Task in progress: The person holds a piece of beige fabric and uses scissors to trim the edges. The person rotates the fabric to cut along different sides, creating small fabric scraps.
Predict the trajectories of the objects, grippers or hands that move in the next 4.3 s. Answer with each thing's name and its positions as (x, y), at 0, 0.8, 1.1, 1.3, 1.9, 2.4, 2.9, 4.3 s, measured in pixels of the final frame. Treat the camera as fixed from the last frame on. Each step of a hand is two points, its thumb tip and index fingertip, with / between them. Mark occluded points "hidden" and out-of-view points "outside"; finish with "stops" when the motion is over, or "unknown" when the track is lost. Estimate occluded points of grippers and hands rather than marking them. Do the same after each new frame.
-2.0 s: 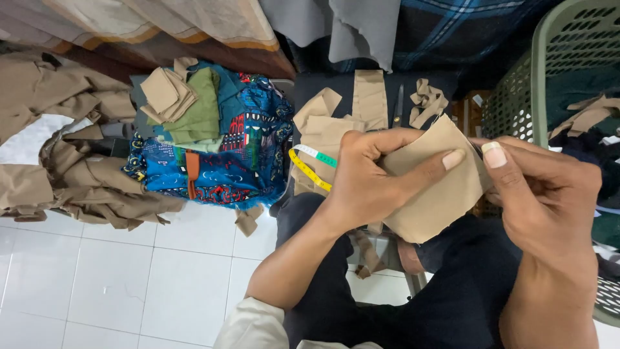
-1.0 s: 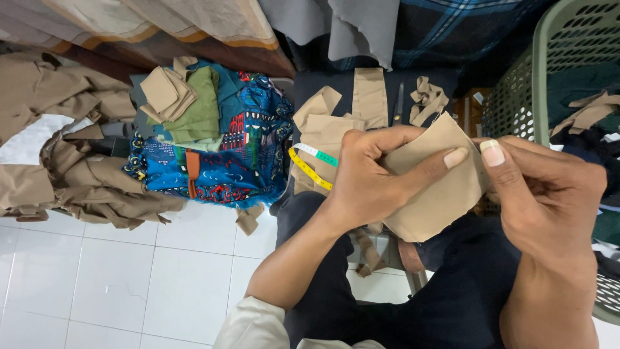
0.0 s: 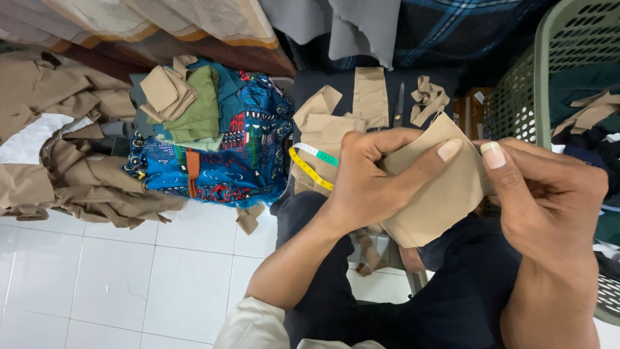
left hand: (453, 148)/(439, 171) (452, 148)/(421, 182) (452, 147)/(427, 181) (450, 147)/(442, 168) (453, 148)/(430, 179) (454, 147)/(413, 183) (453, 147)/(420, 184) (455, 149)/(412, 187)
right hand: (489, 146)/(490, 189) (485, 145)/(498, 197) (486, 145)/(483, 185) (484, 146)/(501, 202) (489, 144)/(494, 195) (482, 145)/(489, 196) (488, 144)/(510, 204) (483, 143)/(506, 203)

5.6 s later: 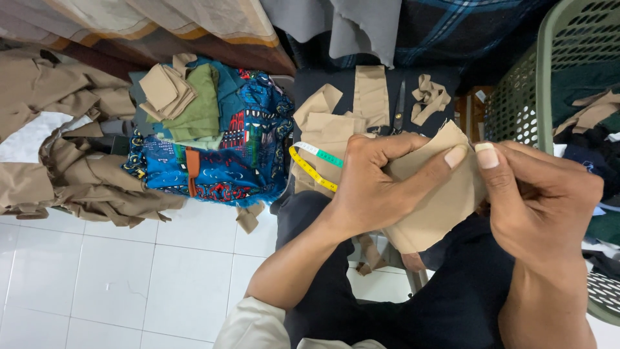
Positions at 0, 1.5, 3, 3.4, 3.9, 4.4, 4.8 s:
black thread snips: hidden hidden (504, 162) (493, 163) (480, 154) (477, 152) (475, 150)
left hand: (459, 152)/(403, 187) (457, 152)/(407, 188) (441, 144)/(446, 145) (441, 145)/(445, 143) (446, 147)/(452, 150) stops
right hand: (482, 144)/(490, 199) (482, 140)/(501, 207) (467, 152)/(468, 157) (532, 142)/(476, 148) (490, 147)/(507, 206) (486, 143)/(509, 204) (484, 143)/(512, 204)

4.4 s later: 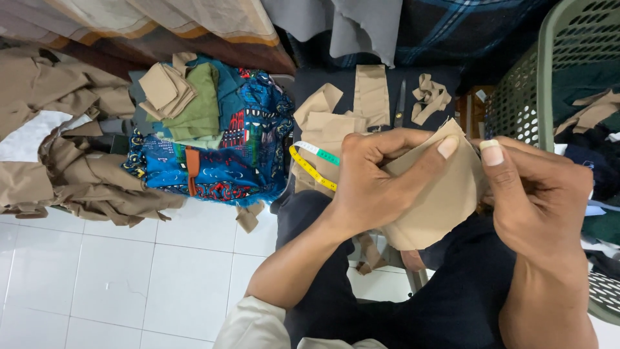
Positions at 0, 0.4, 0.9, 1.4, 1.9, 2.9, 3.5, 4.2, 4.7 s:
beige fabric piece: (437, 188) (436, 188) (436, 188) (436, 189) (438, 194) (439, 195) (439, 195) (440, 199) (439, 201)
left hand: (447, 144)/(453, 149) (448, 145)/(452, 149) (449, 146)/(452, 151) (447, 145)/(452, 145) (453, 152)/(457, 141) (454, 154)/(458, 145) (456, 153)/(458, 145) (459, 159)/(465, 150) (461, 161)/(466, 152)
right hand: (487, 143)/(510, 204) (486, 143)/(513, 204) (486, 144)/(506, 205) (491, 138)/(519, 202) (491, 141)/(513, 204) (483, 140)/(509, 203) (493, 142)/(509, 202) (489, 138)/(507, 202) (485, 139)/(495, 199)

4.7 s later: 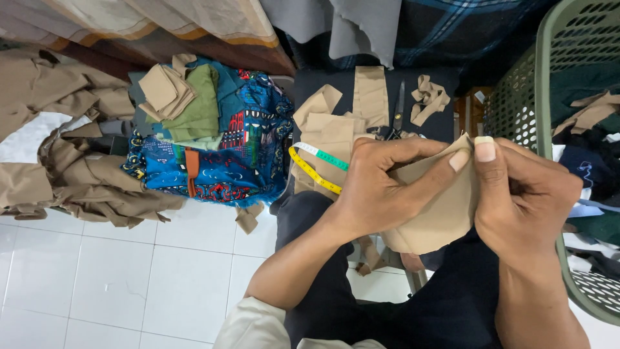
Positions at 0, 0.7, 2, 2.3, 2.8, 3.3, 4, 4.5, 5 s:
beige fabric piece: (438, 201) (437, 200) (426, 207) (444, 169) (464, 105) (424, 101) (428, 95) (428, 102) (413, 90)
black thread snips: hidden (477, 149) (500, 165) (530, 136) (574, 140) (530, 151) (538, 146) (548, 143) (535, 156)
left hand: (459, 161)/(464, 152) (458, 161)/(464, 150) (454, 169)/(450, 176) (449, 150)/(430, 108) (469, 149)/(498, 128) (407, 109)/(417, 81) (447, 146)/(419, 79) (450, 145)/(418, 77) (442, 142)/(401, 77)
right hand: (483, 139)/(493, 199) (490, 142)/(505, 204) (460, 157)/(468, 161) (491, 117)/(493, 132) (528, 119)/(515, 134) (474, 139)/(472, 148) (488, 132)/(486, 128) (499, 129)/(515, 178) (481, 150)/(482, 152)

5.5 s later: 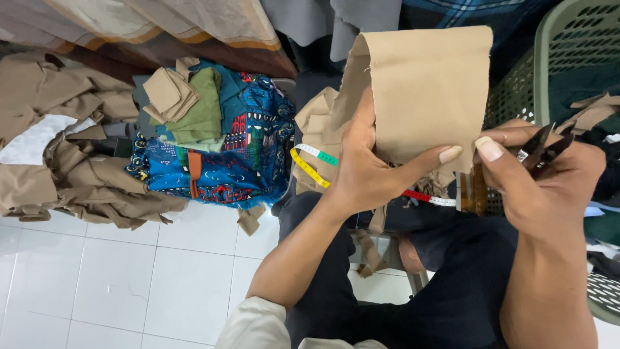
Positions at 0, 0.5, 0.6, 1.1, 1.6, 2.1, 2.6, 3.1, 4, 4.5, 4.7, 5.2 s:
beige fabric piece: (424, 97) (437, 112) (436, 116) (425, 131) (409, 126) (430, 109) (427, 125) (429, 149) (377, 105) (414, 126) (447, 141) (445, 127)
black thread snips: (542, 152) (521, 166) (513, 171) (500, 198) (519, 153) (538, 145) (541, 142) (566, 142) (468, 165) (514, 139) (545, 128) (561, 129)
left hand: (446, 151)/(410, 80) (403, 138)/(404, 72) (367, 114)/(406, 64) (355, 90)/(409, 78) (401, 129)/(402, 89) (421, 158)/(430, 117) (425, 133)/(425, 115) (433, 131)/(429, 118) (362, 74)/(356, 64) (324, 68)/(406, 85) (439, 158)/(450, 118) (471, 176)/(462, 129)
right hand: (485, 139)/(485, 147) (466, 166)/(510, 193) (455, 174)/(464, 183) (474, 225)/(484, 223) (500, 178)/(465, 138) (477, 143)/(485, 136) (481, 124)/(483, 140) (508, 126)/(504, 134) (417, 185)/(462, 191) (453, 135)/(461, 133) (482, 114)/(495, 117) (519, 113)/(498, 107)

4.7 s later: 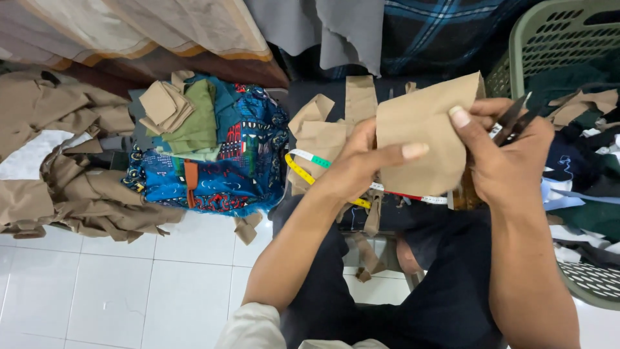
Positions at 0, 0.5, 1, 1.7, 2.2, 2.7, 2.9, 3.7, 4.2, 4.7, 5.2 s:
beige fabric piece: (426, 136) (422, 121) (371, 98) (340, 94) (349, 95) (351, 93) (352, 93) (369, 102) (361, 102) (361, 99) (347, 98)
black thread snips: (513, 120) (526, 120) (510, 148) (457, 148) (453, 149) (449, 147) (449, 147) (485, 152) (486, 155) (488, 151) (456, 153)
left hand: (418, 151)/(428, 115) (447, 164)/(437, 123) (420, 156)/(399, 122) (403, 135)/(376, 106) (411, 138)/(384, 107) (412, 141)/(384, 109) (412, 144)/(384, 108) (425, 153)/(405, 122) (419, 143)/(396, 116) (419, 145)/(394, 114) (415, 142)/(387, 119)
right hand: (457, 111)/(469, 113) (487, 107)/(470, 103) (450, 147)/(446, 149) (468, 142)/(441, 116) (465, 145)/(446, 165) (455, 144)/(466, 185) (458, 141)/(471, 183) (452, 143)/(463, 163) (452, 145)/(456, 153) (458, 142)/(452, 141) (467, 139)/(483, 190)

